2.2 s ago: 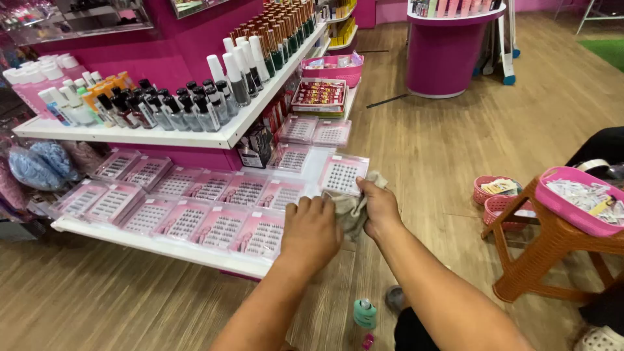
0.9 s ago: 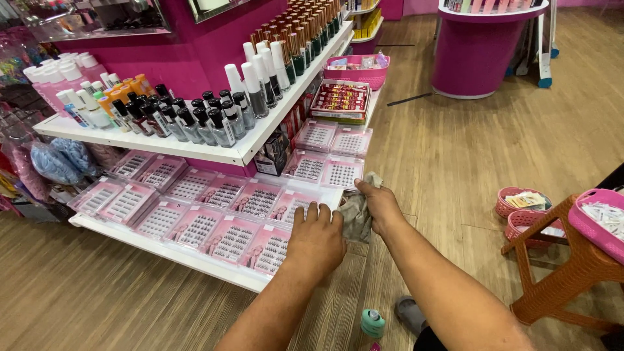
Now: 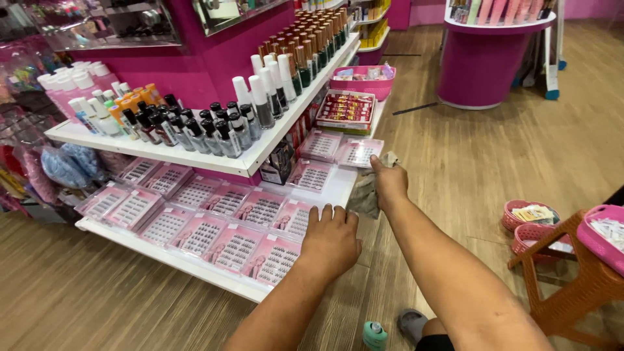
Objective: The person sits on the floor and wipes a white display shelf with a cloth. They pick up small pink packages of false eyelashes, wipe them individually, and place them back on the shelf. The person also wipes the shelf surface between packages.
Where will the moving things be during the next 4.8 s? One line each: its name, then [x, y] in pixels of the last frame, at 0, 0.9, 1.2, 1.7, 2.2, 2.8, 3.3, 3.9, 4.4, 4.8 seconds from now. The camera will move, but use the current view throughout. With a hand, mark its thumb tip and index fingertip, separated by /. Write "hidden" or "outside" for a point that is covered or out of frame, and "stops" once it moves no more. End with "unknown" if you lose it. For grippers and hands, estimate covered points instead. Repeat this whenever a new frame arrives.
left hand: [358, 240]/[349, 215] [335, 241]/[325, 226] [303, 246]/[299, 238] [295, 246]/[289, 241] [311, 270]/[304, 256] [303, 266]/[298, 247] [313, 272]/[314, 268] [312, 260]/[299, 271] [352, 274]/[345, 262] [359, 294]/[352, 275]
right hand: [365, 156]/[375, 164] [313, 206]/[312, 206] [292, 249]/[278, 226] [319, 221]/[321, 212] [339, 248]/[365, 217] [309, 289]/[301, 256] [353, 243]/[356, 270] [356, 248]/[353, 236] [371, 201]/[364, 205] [361, 169]/[356, 173]

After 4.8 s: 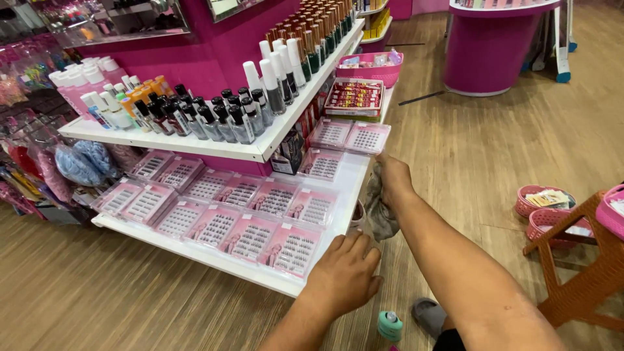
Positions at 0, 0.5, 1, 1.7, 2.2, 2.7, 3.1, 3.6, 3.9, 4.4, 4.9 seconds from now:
pink false eyelash package: [368, 137] [367, 138] [368, 163] [379, 284] [386, 311] [375, 326] [372, 343] [373, 346] outside outside outside
left hand: [378, 278]/[370, 259] [382, 278]/[369, 259] [373, 253]/[360, 234] [373, 287]/[362, 263] [354, 320]/[379, 299] [343, 330]/[354, 284] [355, 349]/[375, 306] [353, 334]/[351, 288] [385, 341]/[373, 298] [390, 336]/[370, 302] outside/[379, 300]
right hand: [374, 154]/[368, 159] [377, 145]/[373, 149] [389, 174]/[382, 182] [452, 277]/[473, 254] outside outside outside outside outside/[410, 336] outside/[424, 337] outside/[402, 343]

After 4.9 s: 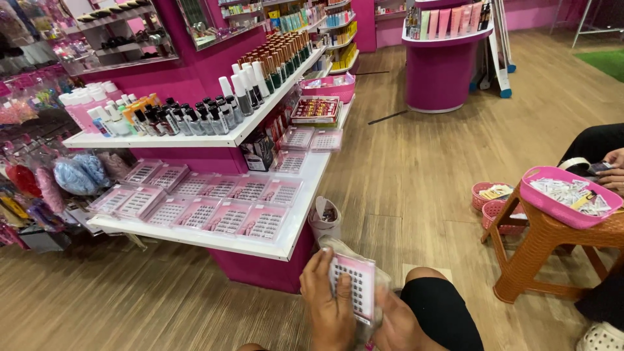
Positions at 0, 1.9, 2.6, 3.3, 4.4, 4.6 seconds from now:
pink false eyelash package: [352, 286] [326, 256] [332, 268] [336, 257] [334, 277] [334, 275]
left hand: [342, 277]/[331, 249] [314, 285]/[332, 256] [307, 282]/[345, 250] [319, 287]/[355, 266] [331, 293]/[326, 243] [334, 292]/[331, 245]
right hand: [381, 282]/[342, 267] outside/[337, 299] [372, 341]/[359, 271] outside/[342, 301] [371, 303]/[358, 274] [369, 306]/[353, 276]

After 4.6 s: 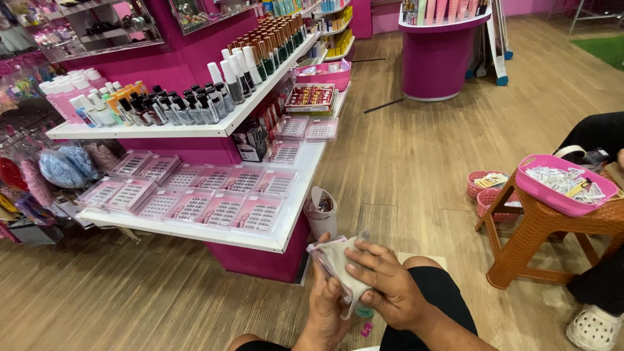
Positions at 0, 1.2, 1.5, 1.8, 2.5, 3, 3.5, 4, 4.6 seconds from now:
pink false eyelash package: [330, 265] [333, 268] [329, 261] [329, 259] [349, 264] [359, 270] [355, 271] [341, 260] [326, 252]
left hand: [330, 283]/[326, 236] [327, 278]/[325, 237] [334, 277]/[327, 237] [334, 279]/[329, 237] [373, 287]/[334, 238] [376, 292]/[355, 241] [369, 287]/[347, 242] [361, 277]/[327, 231] [312, 248]/[298, 235]
right hand: [365, 296]/[349, 266] [368, 287]/[349, 260] [364, 288]/[345, 259] [364, 293]/[344, 263] [374, 279]/[345, 245] [383, 260]/[355, 234] [376, 254]/[348, 233] [366, 282]/[356, 247] [359, 273]/[356, 252]

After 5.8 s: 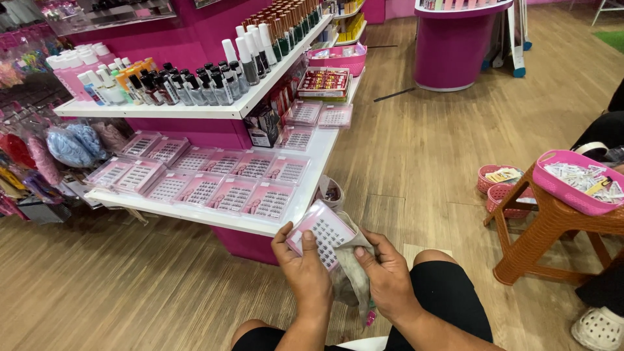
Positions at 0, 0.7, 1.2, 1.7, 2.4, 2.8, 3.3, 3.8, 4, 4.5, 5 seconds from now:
pink false eyelash package: [323, 236] [315, 235] [316, 238] [318, 235] [325, 239] [323, 234] [338, 237] [321, 225] [329, 229] [325, 223] [331, 244]
left hand: [307, 234]/[294, 227] [296, 234]/[284, 230] [296, 237]/[287, 230] [301, 238]/[290, 234] [309, 237]/[294, 238] [308, 232]/[294, 234] [328, 237]/[305, 213] [321, 239]/[281, 221] [325, 242]/[299, 231] [320, 239]/[301, 243] [313, 226]/[305, 207]
right hand: [358, 249]/[356, 230] [348, 244]/[347, 226] [346, 249]/[345, 226] [349, 232]/[350, 213] [357, 218]/[354, 217] [352, 223]/[350, 211] [363, 214]/[358, 210] [351, 236]/[350, 226] [364, 222]/[360, 215] [352, 242]/[352, 229] [346, 221]/[347, 211]

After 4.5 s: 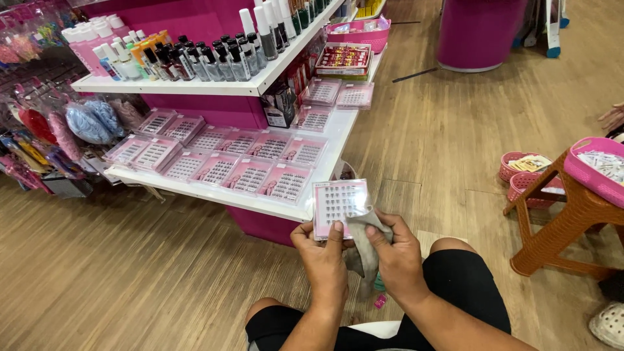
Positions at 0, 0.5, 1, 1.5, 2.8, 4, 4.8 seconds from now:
pink false eyelash package: [341, 208] [347, 229] [328, 197] [326, 127] [309, 121] stops
left hand: [336, 223]/[316, 227] [329, 211]/[322, 190] [314, 200]/[289, 182] [310, 186]/[296, 169] [317, 186]/[308, 174] [321, 187]/[311, 174] [342, 184]/[343, 168]
right hand: [369, 228]/[369, 215] [364, 207]/[365, 196] [349, 202]/[351, 191] [347, 125]/[350, 126] [333, 116]/[334, 117] [341, 119]/[342, 120] [353, 135]/[349, 126]

